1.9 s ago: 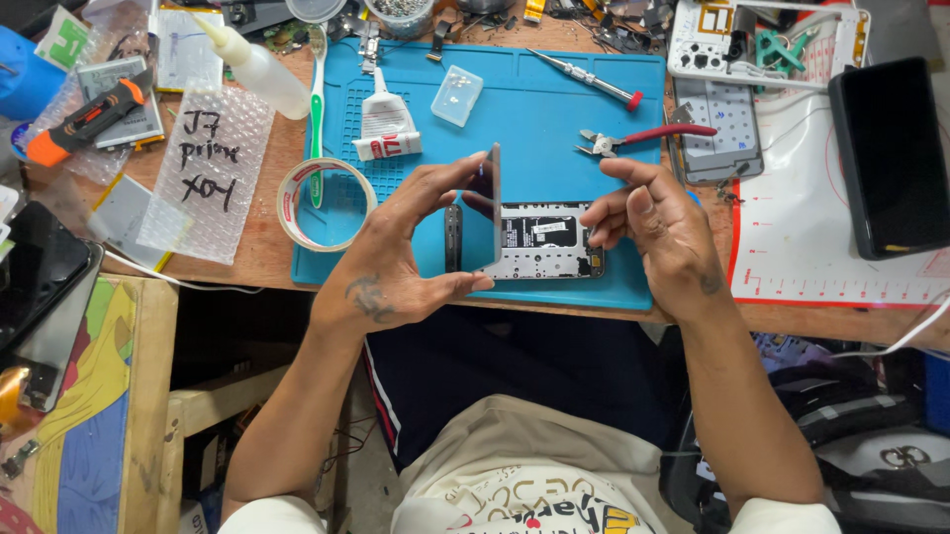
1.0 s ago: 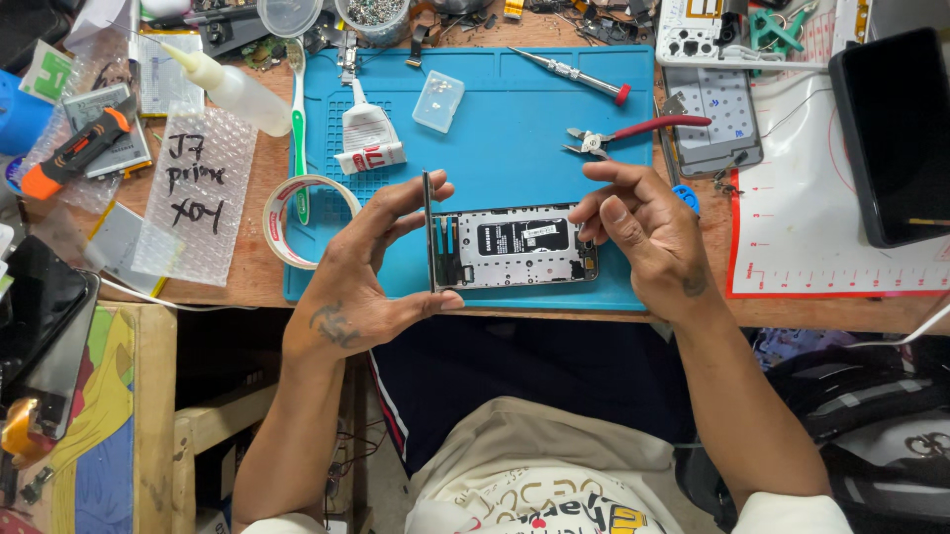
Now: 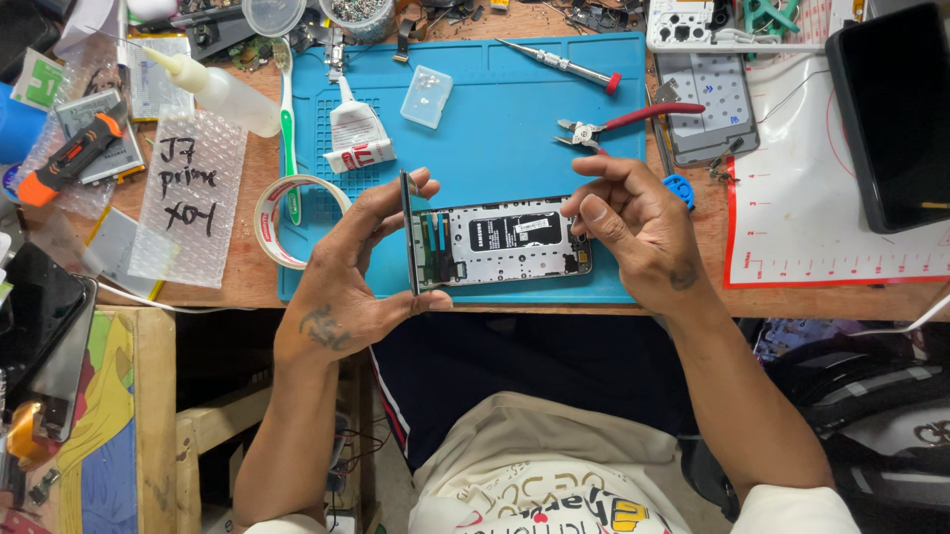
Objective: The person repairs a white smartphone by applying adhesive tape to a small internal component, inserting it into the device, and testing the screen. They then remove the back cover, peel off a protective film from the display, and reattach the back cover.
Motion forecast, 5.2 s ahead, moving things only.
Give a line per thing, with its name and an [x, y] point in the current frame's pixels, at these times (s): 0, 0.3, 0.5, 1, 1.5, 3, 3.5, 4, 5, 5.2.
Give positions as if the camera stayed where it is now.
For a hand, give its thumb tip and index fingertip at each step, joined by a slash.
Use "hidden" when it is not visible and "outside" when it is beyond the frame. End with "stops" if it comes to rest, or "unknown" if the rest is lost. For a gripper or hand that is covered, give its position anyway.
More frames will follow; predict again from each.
smartphone display panel: [410, 234] [409, 234] [406, 233] [415, 229] [419, 227] [498, 226] [514, 237] [512, 240] [497, 241] [497, 241]
open smartphone body with battery: [506, 243] [506, 243] [506, 243] [506, 243] [506, 243] [506, 243] [504, 248] [502, 252] [482, 253] [483, 253]
left hand: [455, 308]/[421, 174] [454, 312]/[420, 173] [453, 309]/[419, 174] [454, 306]/[417, 168] [457, 307]/[421, 170] [496, 296]/[493, 172] [507, 293]/[516, 189] [511, 291]/[516, 188] [462, 303]/[435, 196] [456, 303]/[432, 200]
right hand: [586, 203]/[578, 169] [582, 203]/[577, 169] [582, 202]/[575, 169] [583, 203]/[576, 169] [581, 203]/[575, 169] [595, 193]/[585, 167] [590, 221]/[583, 166] [549, 285]/[535, 180] [540, 289]/[539, 175] [537, 293]/[534, 180]

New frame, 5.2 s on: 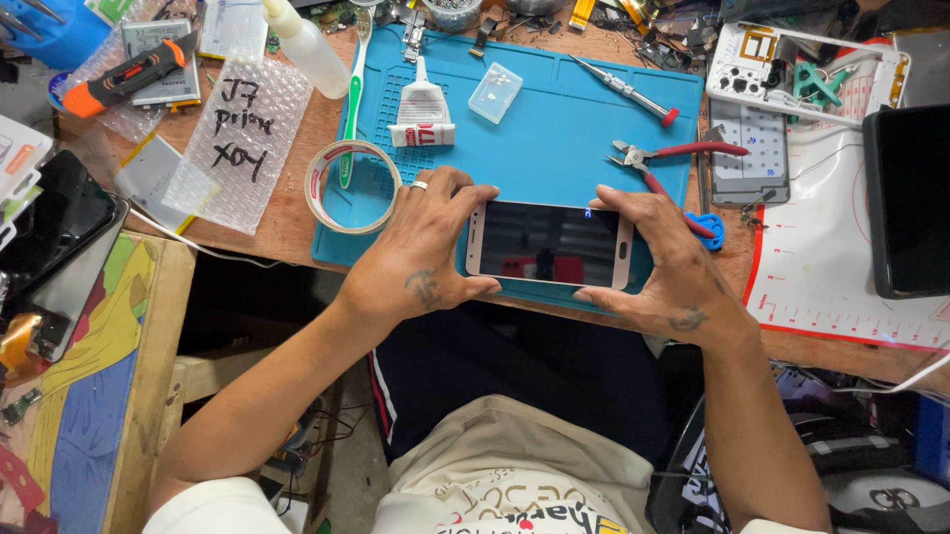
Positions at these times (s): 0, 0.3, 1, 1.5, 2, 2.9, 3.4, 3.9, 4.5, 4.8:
left hand: [494, 296]/[494, 191] [484, 292]/[497, 194] [489, 290]/[508, 197] [489, 292]/[508, 197] [486, 292]/[509, 198] [488, 290]/[509, 201] [487, 290]/[507, 201] [487, 292]/[507, 200] [488, 293]/[512, 192] [524, 308]/[542, 216]

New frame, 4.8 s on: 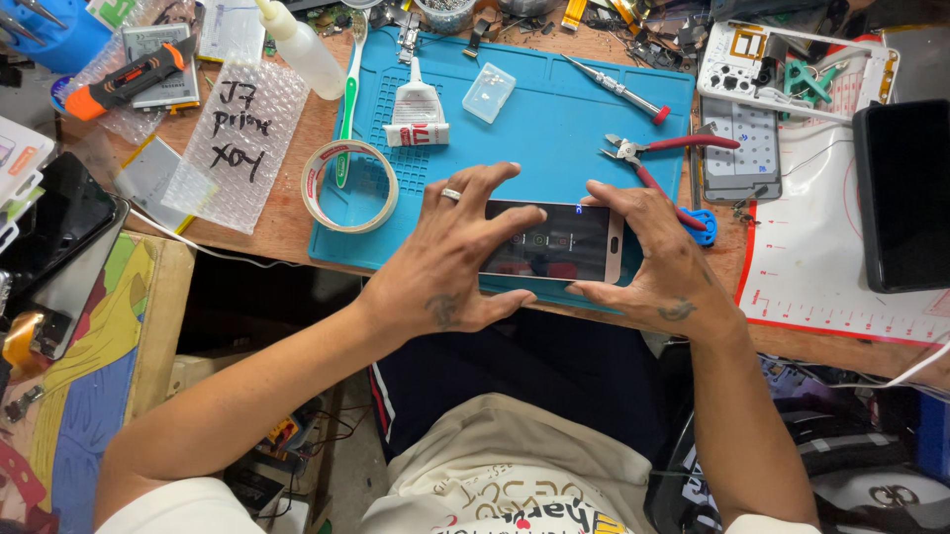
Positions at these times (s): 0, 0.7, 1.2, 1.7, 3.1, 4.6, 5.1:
left hand: [521, 306]/[538, 215] [518, 314]/[517, 234] [527, 319]/[540, 237] [526, 321]/[539, 232] [511, 303]/[508, 196] [487, 292]/[508, 194] [497, 302]/[513, 190]

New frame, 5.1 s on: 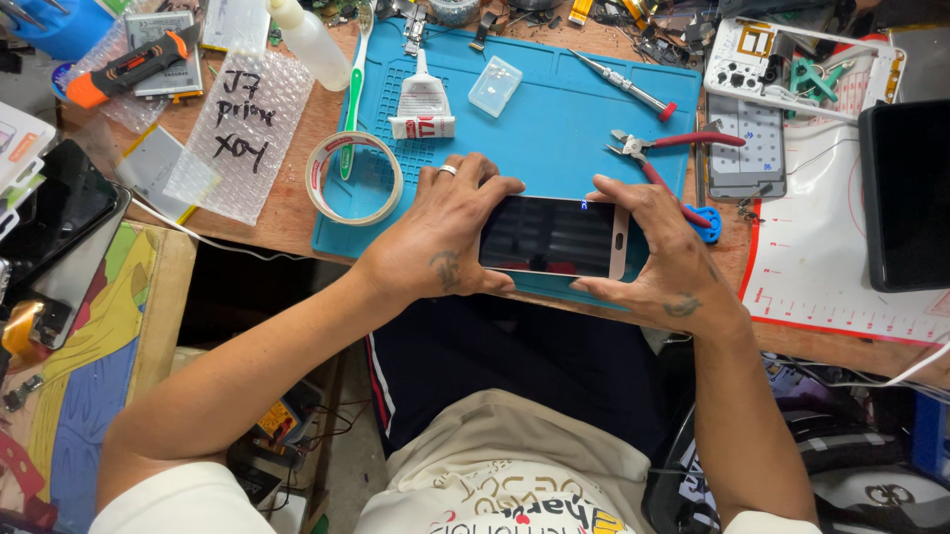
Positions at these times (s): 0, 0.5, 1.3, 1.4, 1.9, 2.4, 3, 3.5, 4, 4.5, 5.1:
smartphone display panel: [546, 236] [551, 239] [537, 226] [531, 226] [512, 229] [507, 227] [504, 226] [504, 225] [501, 225] [445, 155] [428, 171]
open smartphone body with battery: [546, 243] [545, 247] [547, 238] [547, 238] [547, 238] [547, 238] [547, 238] [547, 238] [547, 238] [547, 238] [573, 213]
green protective film: hidden hidden hidden hidden hidden hidden hidden hidden hidden [447, 151] [430, 171]
left hand: [501, 298]/[518, 185] [503, 288]/[524, 186] [517, 298]/[516, 180] [517, 301]/[518, 182] [510, 304]/[512, 178] [502, 304]/[505, 177] [502, 302]/[502, 178] [501, 302]/[501, 176] [503, 302]/[501, 177] [482, 277]/[470, 146] [417, 249]/[471, 164]
right hand: [575, 289]/[598, 179] [578, 297]/[606, 173] [750, 196]/[669, 204] [705, 206]/[634, 212] [608, 215]/[552, 236] [598, 203]/[547, 227] [612, 180]/[535, 230] [621, 172]/[540, 219] [628, 165]/[547, 208] [581, 264]/[602, 198] [573, 259]/[600, 174]

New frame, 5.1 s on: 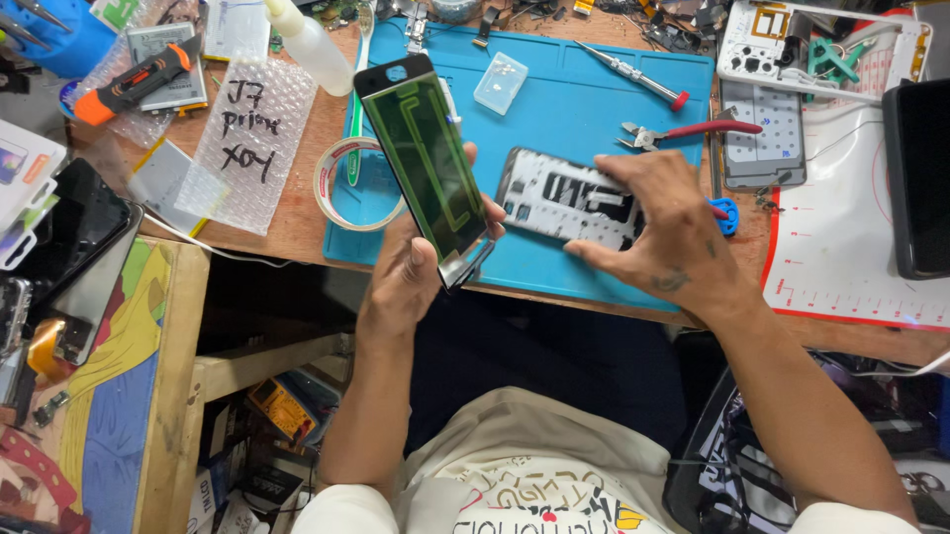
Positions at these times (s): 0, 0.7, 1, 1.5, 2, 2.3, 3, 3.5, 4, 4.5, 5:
smartphone display panel: [425, 166] [473, 244] [480, 239] [504, 261] [498, 219] [486, 218] [506, 230] [523, 279] stops
open smartphone body with battery: [574, 203] [576, 160] [585, 139] stops
green protective film: [426, 166] [474, 239] [482, 234] [508, 258] [503, 220] [490, 222] [510, 236] [524, 287] [519, 289] stops
left hand: [416, 248]/[468, 156] [417, 273]/[493, 240] [424, 255]/[503, 239] [406, 252]/[515, 268] [453, 268]/[446, 213] [472, 228]/[475, 200] [465, 224]/[493, 206] [508, 250]/[534, 234] stops
right hand: [578, 248]/[602, 160] [574, 223]/[603, 137] [581, 181]/[613, 119] [557, 209]/[539, 152] [570, 228]/[565, 178] [560, 242]/[549, 209] [576, 260]/[561, 237] [574, 212]/[558, 170] [570, 219]/[553, 182] stops

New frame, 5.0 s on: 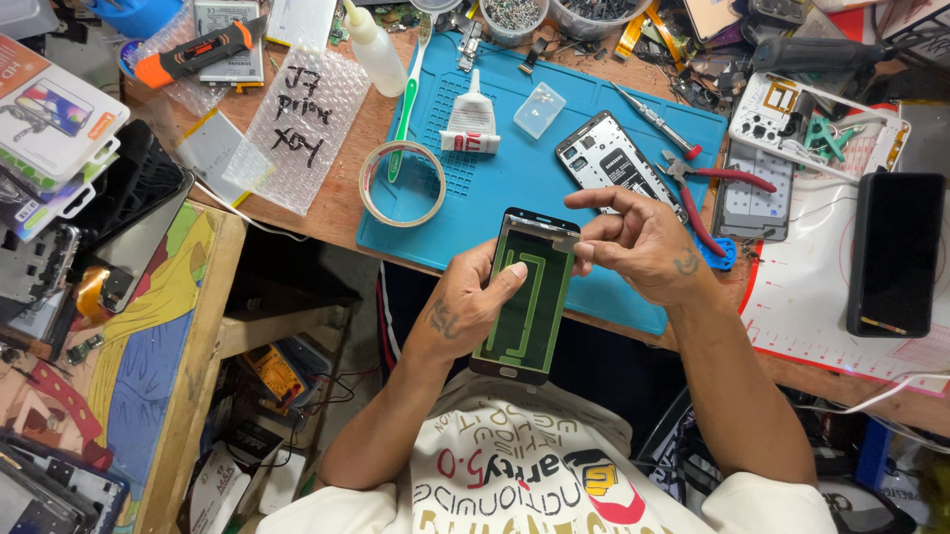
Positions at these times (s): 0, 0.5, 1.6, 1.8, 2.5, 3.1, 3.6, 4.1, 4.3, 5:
smartphone display panel: [525, 295] [524, 296] [523, 283] [524, 283] [519, 273] [511, 262] [514, 272] [505, 266] [498, 261] [460, 217]
green protective film: [524, 301] [523, 302] [525, 292] [525, 292] [521, 286] [512, 278] [514, 287] [504, 290] [497, 293] [491, 303]
left hand: [522, 266]/[547, 257] [522, 266]/[544, 257] [517, 260]/[535, 242] [516, 259]/[531, 241] [512, 254]/[521, 234] [504, 245]/[516, 229] [469, 242]/[519, 227] [455, 234]/[510, 224] [443, 227]/[513, 218] [396, 205]/[473, 179]
right hand: [583, 246]/[572, 205] [583, 248]/[573, 203] [580, 255]/[571, 232] [573, 249]/[563, 230] [552, 248]/[555, 236] [534, 260]/[542, 254] [542, 248]/[549, 238] [528, 268]/[537, 254] [522, 278]/[535, 263] [526, 330]/[533, 314]

